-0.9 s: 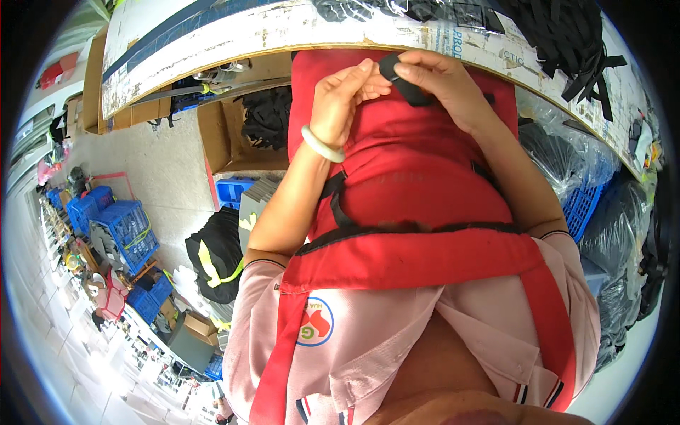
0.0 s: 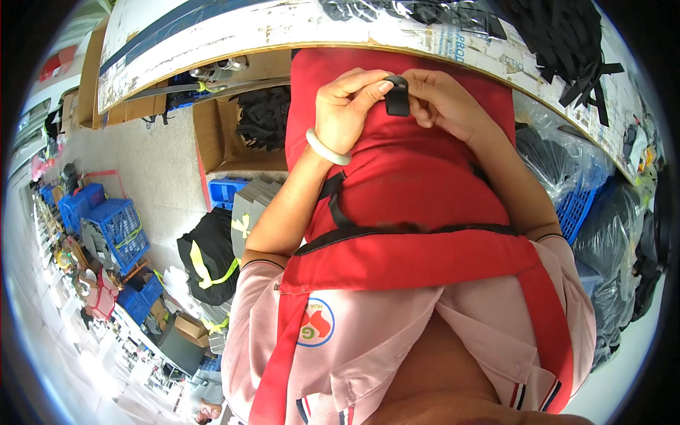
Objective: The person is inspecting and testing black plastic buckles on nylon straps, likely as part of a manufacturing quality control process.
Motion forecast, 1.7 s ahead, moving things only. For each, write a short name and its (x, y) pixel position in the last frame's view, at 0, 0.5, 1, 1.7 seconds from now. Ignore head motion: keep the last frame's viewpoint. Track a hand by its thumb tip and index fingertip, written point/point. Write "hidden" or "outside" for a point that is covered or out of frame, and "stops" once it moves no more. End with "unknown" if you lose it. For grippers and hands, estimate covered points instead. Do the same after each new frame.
clear plastic bag of black buckles: (409, 11) (409, 11) outside outside
left hand: (386, 88)/(388, 76) (235, 127)/(223, 111) outside outside
right hand: (405, 75)/(403, 93) (388, 86)/(386, 92) (391, 110)/(390, 109) (392, 105)/(390, 105)

